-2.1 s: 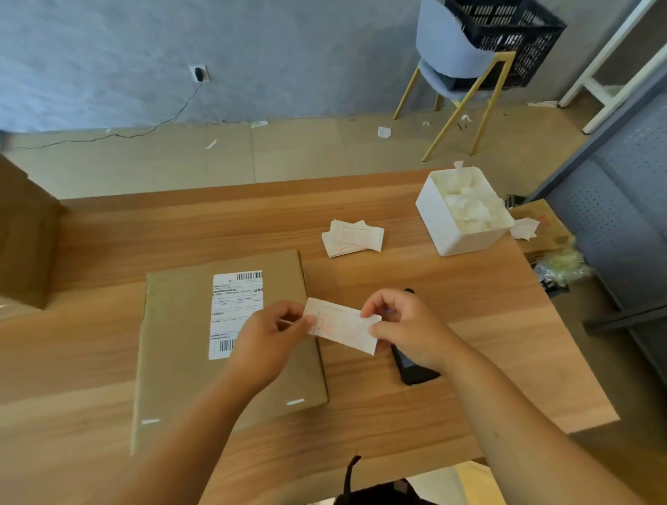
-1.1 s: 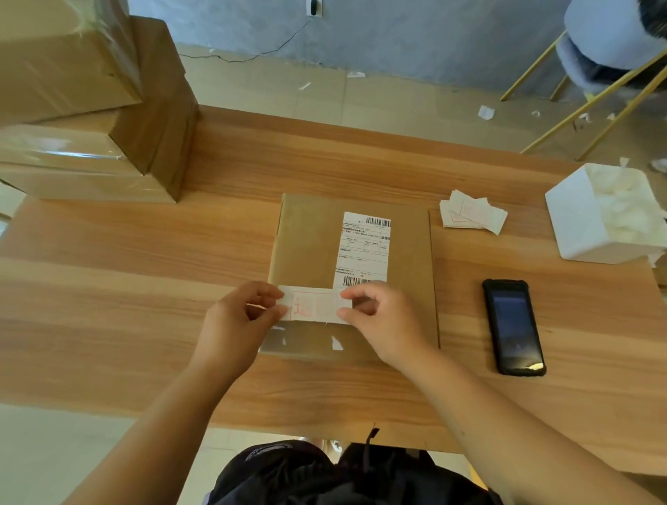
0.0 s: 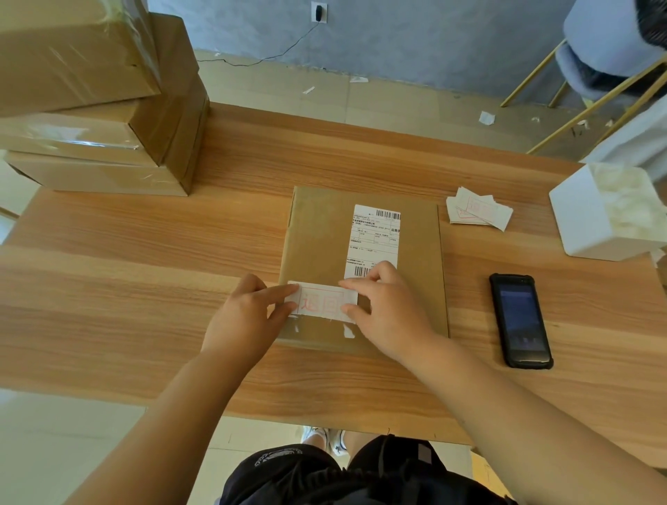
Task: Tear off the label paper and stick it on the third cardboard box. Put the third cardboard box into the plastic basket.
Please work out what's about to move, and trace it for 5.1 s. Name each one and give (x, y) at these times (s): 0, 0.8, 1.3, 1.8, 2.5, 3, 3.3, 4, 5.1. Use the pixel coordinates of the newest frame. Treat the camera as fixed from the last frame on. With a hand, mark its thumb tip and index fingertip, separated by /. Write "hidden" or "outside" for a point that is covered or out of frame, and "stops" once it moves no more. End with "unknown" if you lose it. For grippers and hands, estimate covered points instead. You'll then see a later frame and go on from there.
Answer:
flat cardboard box with shipping label: (365, 267) (365, 267) (361, 276) (229, 247) outside outside outside outside outside
white label with red stamp: (321, 301) (320, 303) (320, 317) (214, 342) outside outside outside outside hidden
left hand: (291, 300)/(294, 281) (289, 248)/(281, 240) (293, 233)/(291, 244) (113, 281)/(98, 262) outside outside unknown
right hand: (342, 301)/(337, 275) (416, 238)/(426, 225) (413, 219)/(410, 234) (292, 156)/(284, 150) outside outside outside outside outside

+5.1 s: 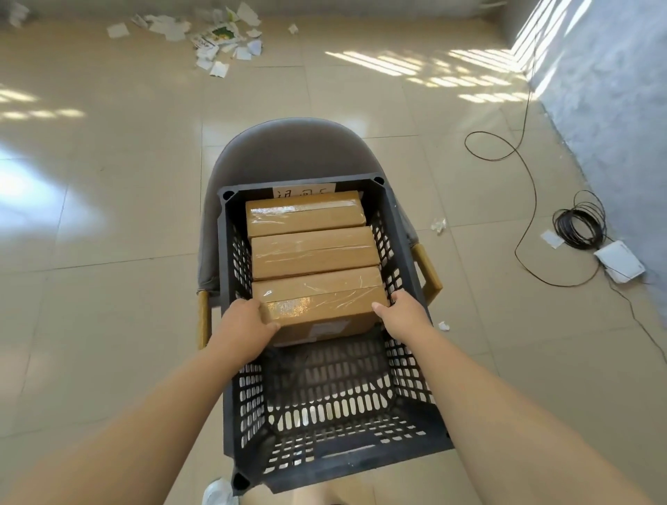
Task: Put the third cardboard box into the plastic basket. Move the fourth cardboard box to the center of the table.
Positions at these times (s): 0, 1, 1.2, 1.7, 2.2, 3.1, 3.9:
flat cardboard box with shipping label: (318, 304) (298, 331) (298, 331) hidden hidden hidden hidden
left hand: (277, 319)/(261, 302) outside outside unknown
right hand: (376, 301)/(391, 293) outside outside unknown

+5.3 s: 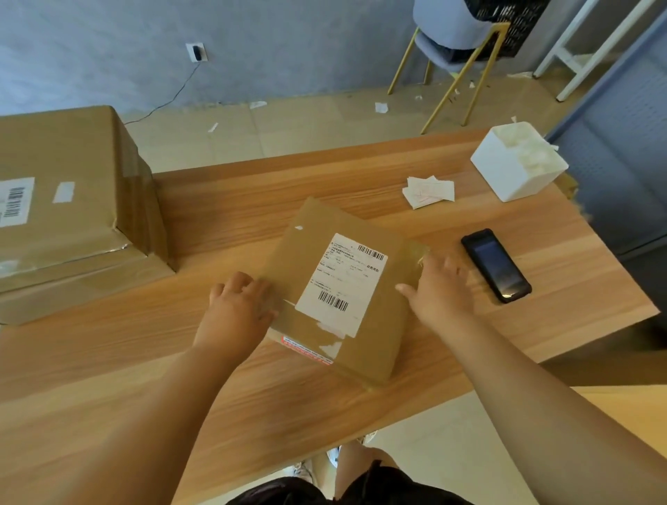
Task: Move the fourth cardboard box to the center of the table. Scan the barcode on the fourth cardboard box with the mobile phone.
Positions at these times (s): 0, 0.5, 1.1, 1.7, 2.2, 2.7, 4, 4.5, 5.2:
cardboard box with red side sticker: (342, 292) (360, 272) (370, 260) stops
black mobile phone: (496, 266) (496, 266) (496, 266) (487, 264) (501, 240) (494, 278) (518, 267) (506, 255) (505, 249)
left hand: (273, 309)/(271, 281) (312, 319)/(292, 295) (387, 285)/(377, 274) (428, 279)/(412, 258) (405, 297)/(398, 283) (359, 321)/(330, 298) (417, 276)/(401, 262) (417, 262)/(407, 253) (412, 231)/(395, 220)
right hand: (399, 280)/(424, 253) (406, 264)/(419, 240) (475, 272)/(473, 269) (465, 280)/(503, 252) (474, 261)/(500, 234) (495, 311)/(489, 263) (489, 285)/(510, 267) (468, 258)/(497, 244) (443, 193)/(444, 195)

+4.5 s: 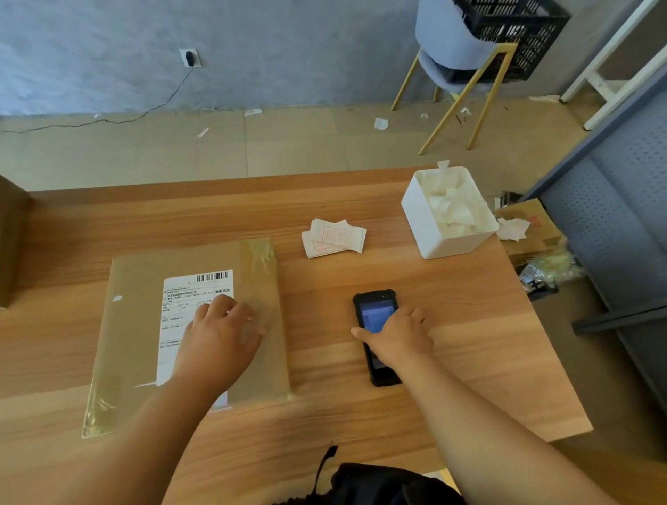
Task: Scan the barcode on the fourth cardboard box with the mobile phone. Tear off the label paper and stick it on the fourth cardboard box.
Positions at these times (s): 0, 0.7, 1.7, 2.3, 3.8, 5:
white label with red stamp: hidden (341, 237) (342, 228) (226, 292) (163, 339) (127, 332)
left hand: (258, 335)/(248, 323) (266, 294)/(251, 277) (263, 301)/(252, 279) (187, 301)/(193, 298) (108, 332)/(101, 344) (123, 323)/(121, 331)
right hand: (352, 328)/(402, 312) (352, 241)/(358, 243) (364, 231)/(367, 228) (262, 278)/(254, 271) (152, 326)/(145, 311) (127, 321)/(112, 328)

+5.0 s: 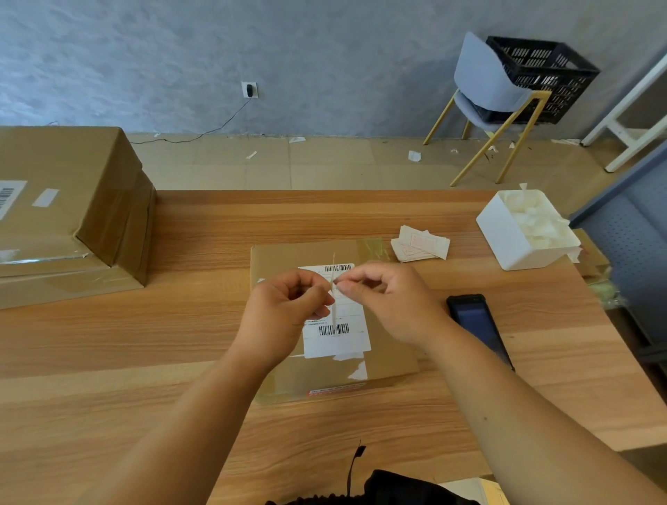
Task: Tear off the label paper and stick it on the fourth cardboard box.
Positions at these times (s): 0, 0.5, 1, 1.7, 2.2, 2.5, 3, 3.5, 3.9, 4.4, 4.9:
white label with red stamp: (335, 292) (360, 285) (446, 280) (565, 269) (609, 246) (596, 249) (534, 246) (422, 301) (355, 316) (291, 279) (286, 254)
white label backing paper: hidden (347, 302) (387, 270) (520, 224) (554, 197) (547, 209) hidden hidden hidden hidden hidden
left hand: (324, 286)/(330, 291) (335, 289)/(343, 294) (343, 274)/(346, 279) (513, 231)/(520, 232) (548, 194)/(549, 197) (539, 213)/(535, 201) (507, 249)/(510, 261) (401, 289)/(388, 273) (322, 310)/(326, 315) (259, 280)/(247, 275) (260, 253)/(260, 246)
right hand: (335, 283)/(332, 285) (373, 274)/(367, 285) (486, 281)/(478, 282) (589, 258)/(584, 269) (624, 244)/(620, 251) (611, 249)/(613, 257) (551, 268)/(552, 257) (442, 304)/(443, 299) (379, 318)/(376, 297) (318, 271)/(318, 267) (307, 249)/(305, 243)

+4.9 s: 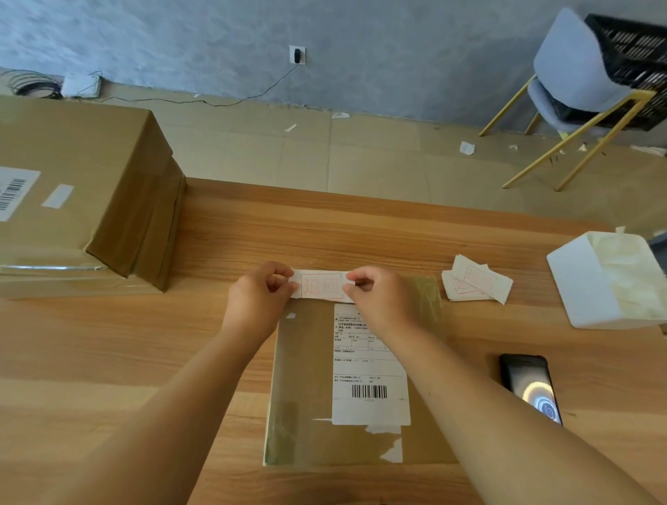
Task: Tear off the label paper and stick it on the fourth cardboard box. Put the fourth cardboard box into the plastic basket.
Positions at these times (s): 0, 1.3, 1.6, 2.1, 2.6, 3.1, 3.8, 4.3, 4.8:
cardboard box with red side sticker: (360, 367) (360, 367) (361, 364) (351, 390) outside hidden hidden hidden outside
white label with red stamp: (322, 285) (322, 286) (321, 285) (282, 315) outside hidden hidden hidden outside
left hand: (292, 282)/(293, 274) (285, 292)/(279, 276) (274, 325)/(267, 313) (244, 396)/(260, 379) outside unknown
right hand: (347, 282)/(344, 274) (394, 288)/(395, 276) (426, 318)/(446, 300) (409, 321)/(403, 310) (137, 402)/(115, 361) unknown

